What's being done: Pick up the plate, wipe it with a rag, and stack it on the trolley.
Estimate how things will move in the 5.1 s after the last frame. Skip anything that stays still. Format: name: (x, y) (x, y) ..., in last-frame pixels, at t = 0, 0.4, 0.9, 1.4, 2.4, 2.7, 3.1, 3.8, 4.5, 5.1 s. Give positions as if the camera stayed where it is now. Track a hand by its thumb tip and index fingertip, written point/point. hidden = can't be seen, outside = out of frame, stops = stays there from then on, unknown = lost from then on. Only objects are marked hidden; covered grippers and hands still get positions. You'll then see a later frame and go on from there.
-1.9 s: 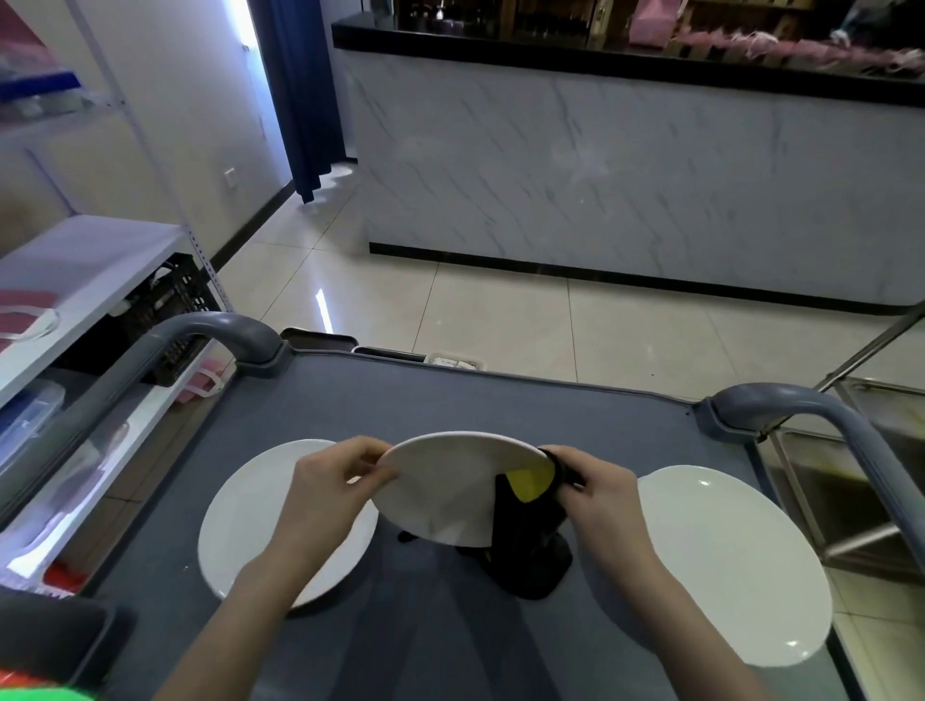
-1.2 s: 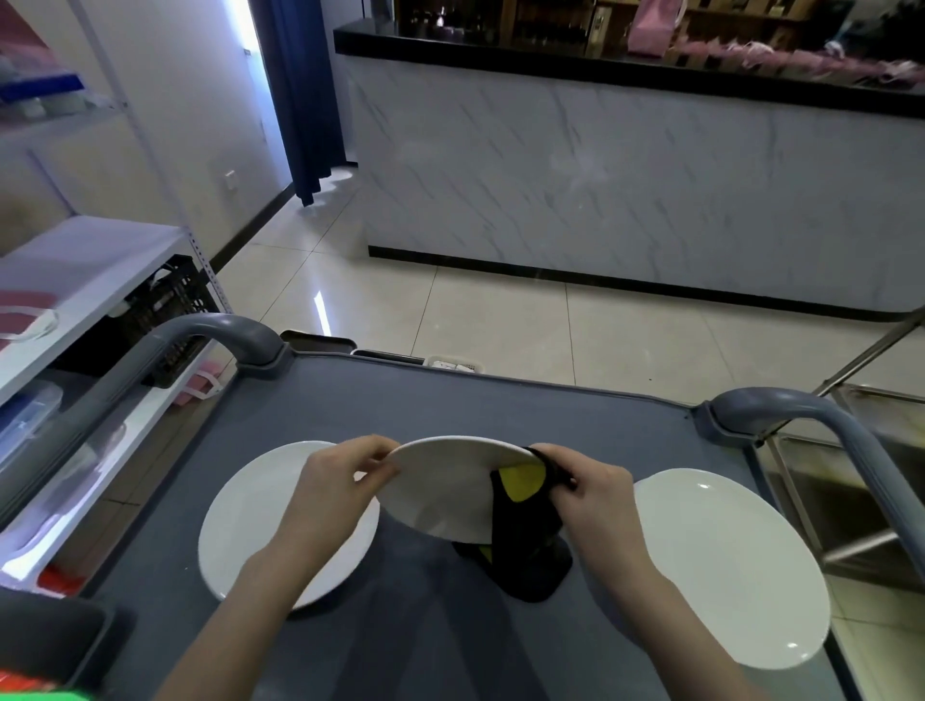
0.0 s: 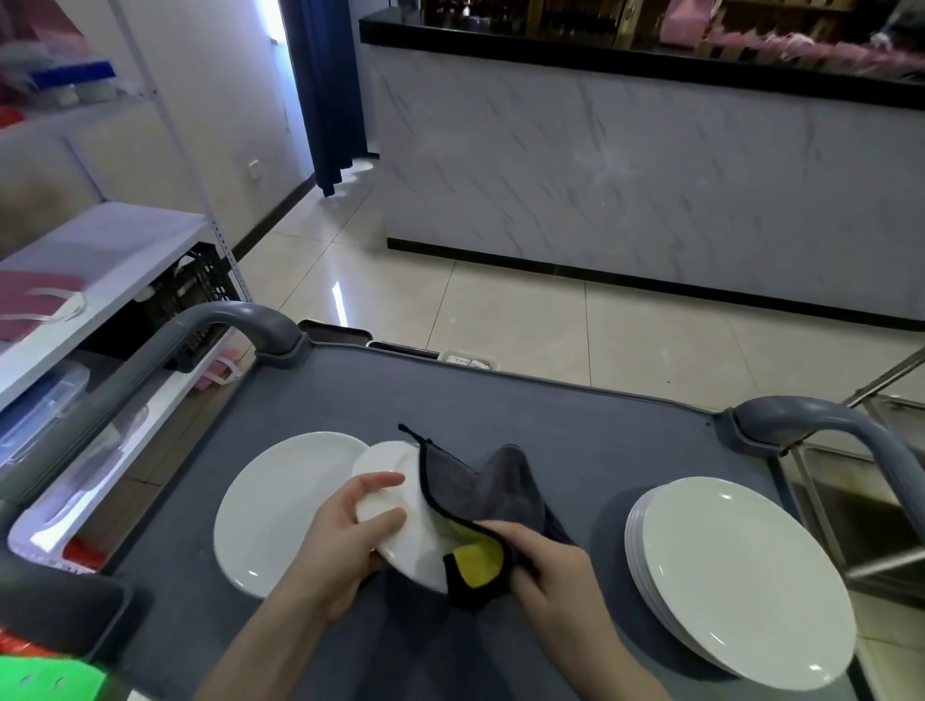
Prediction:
white round plate: (423, 516) (411, 499) (389, 500) (395, 524) (334, 458) (354, 442) (407, 471) (614, 488) (727, 553) (748, 577)
black and yellow rag: (488, 515) (484, 493) (478, 503) (465, 481) (466, 513) (485, 535) (475, 538) stops
left hand: (399, 517)/(405, 484) (387, 513)/(382, 441) (361, 508)/(353, 438) (370, 512)/(339, 416) (298, 460)/(275, 395) (297, 441)/(280, 389) (354, 450)/(350, 415) (517, 453)/(530, 422) (629, 515)/(659, 488) (642, 531)/(690, 506)
right hand: (514, 568)/(468, 528) (438, 502)/(400, 446) (441, 561)/(389, 496) (406, 491)/(359, 436) (418, 581)/(368, 514) (457, 570)/(453, 490) (491, 512)/(480, 481) (706, 490)/(694, 487) (843, 578)/(819, 543) (865, 606)/(873, 618)

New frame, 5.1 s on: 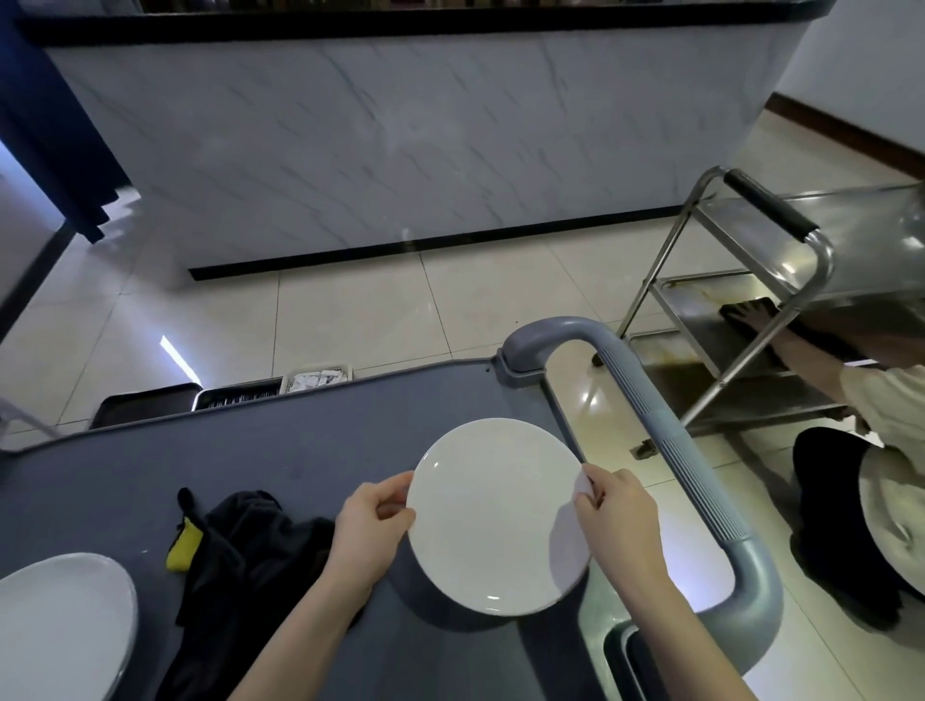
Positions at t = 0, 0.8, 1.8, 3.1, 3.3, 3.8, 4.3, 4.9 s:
white round plate: (40, 645) (40, 645) (25, 678) (74, 604) (43, 628) outside (44, 610) (84, 605)
black and yellow rag: (249, 585) (249, 585) (249, 585) (249, 585) (249, 585) (231, 596) (42, 677) (64, 603)
left hand: (404, 516)/(431, 476) (316, 539)/(332, 524) outside outside outside outside outside outside
right hand: (594, 496)/(590, 509) (486, 505)/(469, 477) (111, 637)/(95, 611) (163, 554)/(157, 516) (190, 539)/(175, 518) (184, 557)/(212, 529) (27, 656)/(39, 638) outside

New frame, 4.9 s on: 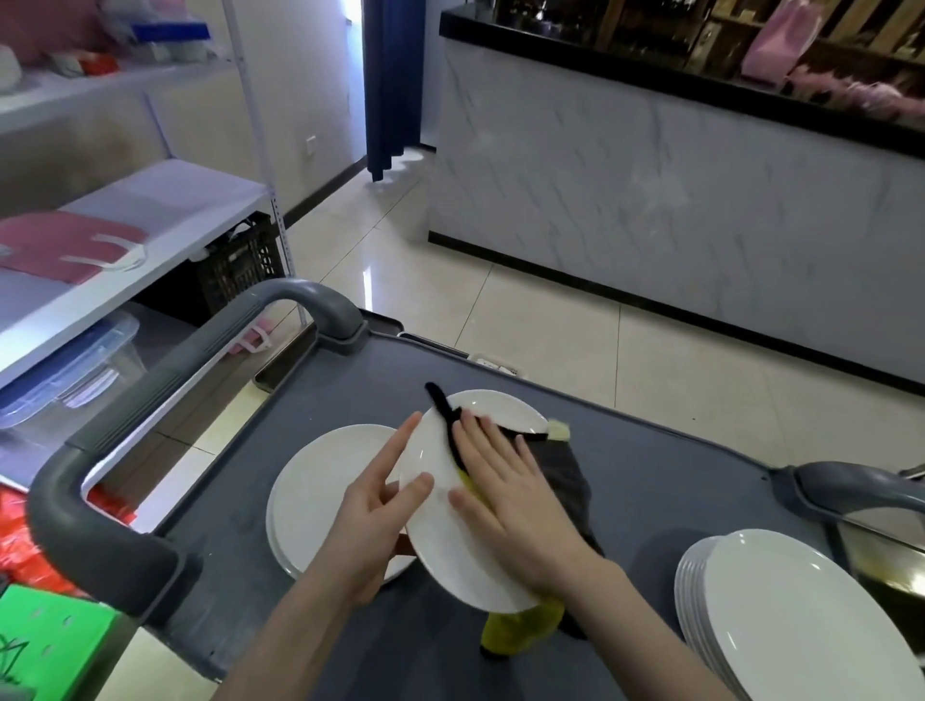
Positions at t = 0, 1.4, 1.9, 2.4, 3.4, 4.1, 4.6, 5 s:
white round plate: (481, 500) (490, 523) (460, 504) (480, 521) (507, 486) (540, 500) (548, 533) (546, 531)
black and yellow rag: (543, 509) (554, 516) (557, 564) (555, 527) (588, 572) (631, 579) (650, 590) (668, 588)
left hand: (430, 474)/(418, 416) (438, 486)/(430, 438) (398, 483)/(396, 433) (435, 490)/(433, 443) (447, 484)/(441, 434) (471, 473)/(493, 431) (528, 488)/(555, 475) (481, 492)/(499, 483)
right hand: (450, 485)/(453, 420) (490, 488)/(492, 423) (477, 644)/(456, 569) (436, 550)/(424, 478) (577, 522)/(569, 535) (599, 522)/(598, 506) (591, 503)/(584, 492) (617, 523)/(630, 501)

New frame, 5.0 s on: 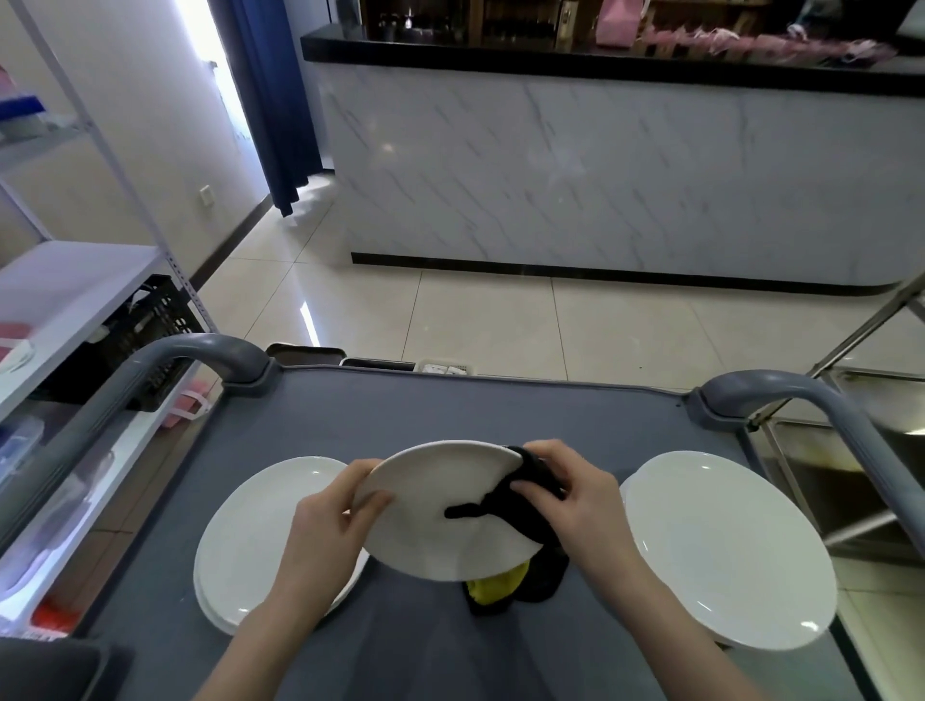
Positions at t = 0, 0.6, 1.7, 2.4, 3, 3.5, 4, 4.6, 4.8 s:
black and yellow rag: (523, 529) (518, 530) (503, 536) (507, 535) (503, 536) (512, 533) stops
left hand: (388, 492)/(397, 479) (386, 489)/(397, 487) (441, 476)/(438, 473) (420, 474)/(423, 467) (433, 471)/(437, 471) (403, 464)/(407, 469) (389, 488)/(394, 487) (387, 490)/(395, 488) (401, 482)/(406, 485)
right hand: (516, 484)/(518, 459) (523, 477)/(509, 452) (496, 480)/(478, 460) (506, 481)/(491, 459) (493, 481)/(476, 465) (510, 476)/(493, 458) (520, 483)/(509, 462) (517, 481)/(507, 458) (511, 478)/(496, 460)

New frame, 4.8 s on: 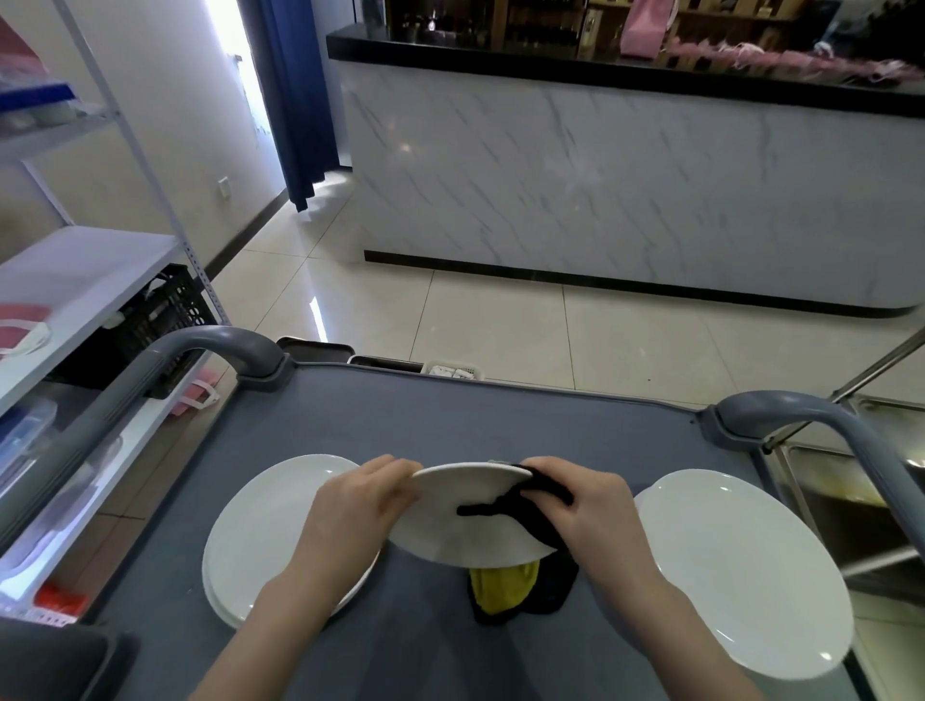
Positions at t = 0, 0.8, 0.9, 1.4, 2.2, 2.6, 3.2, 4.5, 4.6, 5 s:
white round plate: (471, 515) (465, 530) (461, 526) (467, 522) (417, 550) (393, 533) (360, 522) (328, 480) stops
black and yellow rag: (528, 545) (509, 552) (509, 551) (512, 548) (492, 556) (479, 535) (459, 530) (413, 505) (424, 510) (454, 506)
left hand: (416, 487)/(421, 490) (445, 491)/(446, 494) (443, 486)/(447, 484) (431, 470)/(435, 478) (383, 541)/(379, 480) (370, 541)/(352, 460) (332, 534)/(310, 457) (290, 487)/(263, 429) (286, 491)/(259, 433) (266, 468)/(253, 421)
right hand: (527, 490)/(513, 471) (496, 501)/(479, 485) (498, 497)/(482, 478) (501, 498)/(490, 482) (470, 568)/(448, 541) (406, 558)/(373, 514) (385, 552)/(346, 501) (352, 566)/(308, 519) (376, 586)/(327, 542) (398, 535)/(410, 470)

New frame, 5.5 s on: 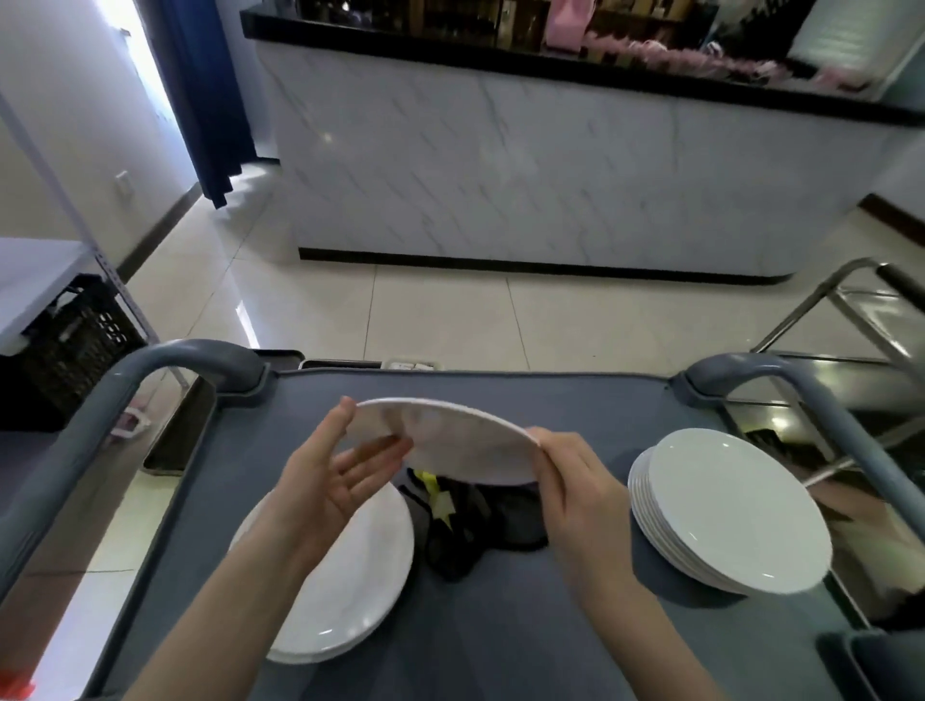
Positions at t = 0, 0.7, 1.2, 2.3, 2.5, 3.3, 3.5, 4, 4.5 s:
white round plate: (442, 441) (640, 483) (723, 511) (720, 512) (714, 498) stops
white round plate: (330, 564) (330, 564) (330, 564) (330, 564) (330, 564) (330, 564) (330, 564) (330, 558) (339, 540)
left hand: (356, 403)/(373, 416) (559, 459)/(577, 423) (656, 483)/(679, 454) (664, 481)/(670, 467) (628, 472)/(627, 463) (307, 563)/(299, 520) (276, 573)/(262, 524) (268, 587)/(260, 539) (269, 568)/(261, 520)
right hand: (539, 446)/(522, 436) (750, 478)/(745, 454) (833, 515)/(815, 501) (812, 513)/(816, 483) (766, 499)/(764, 472) (381, 552)/(363, 513) (359, 544)/(352, 501) (385, 550)/(374, 511) (403, 510)/(383, 477)

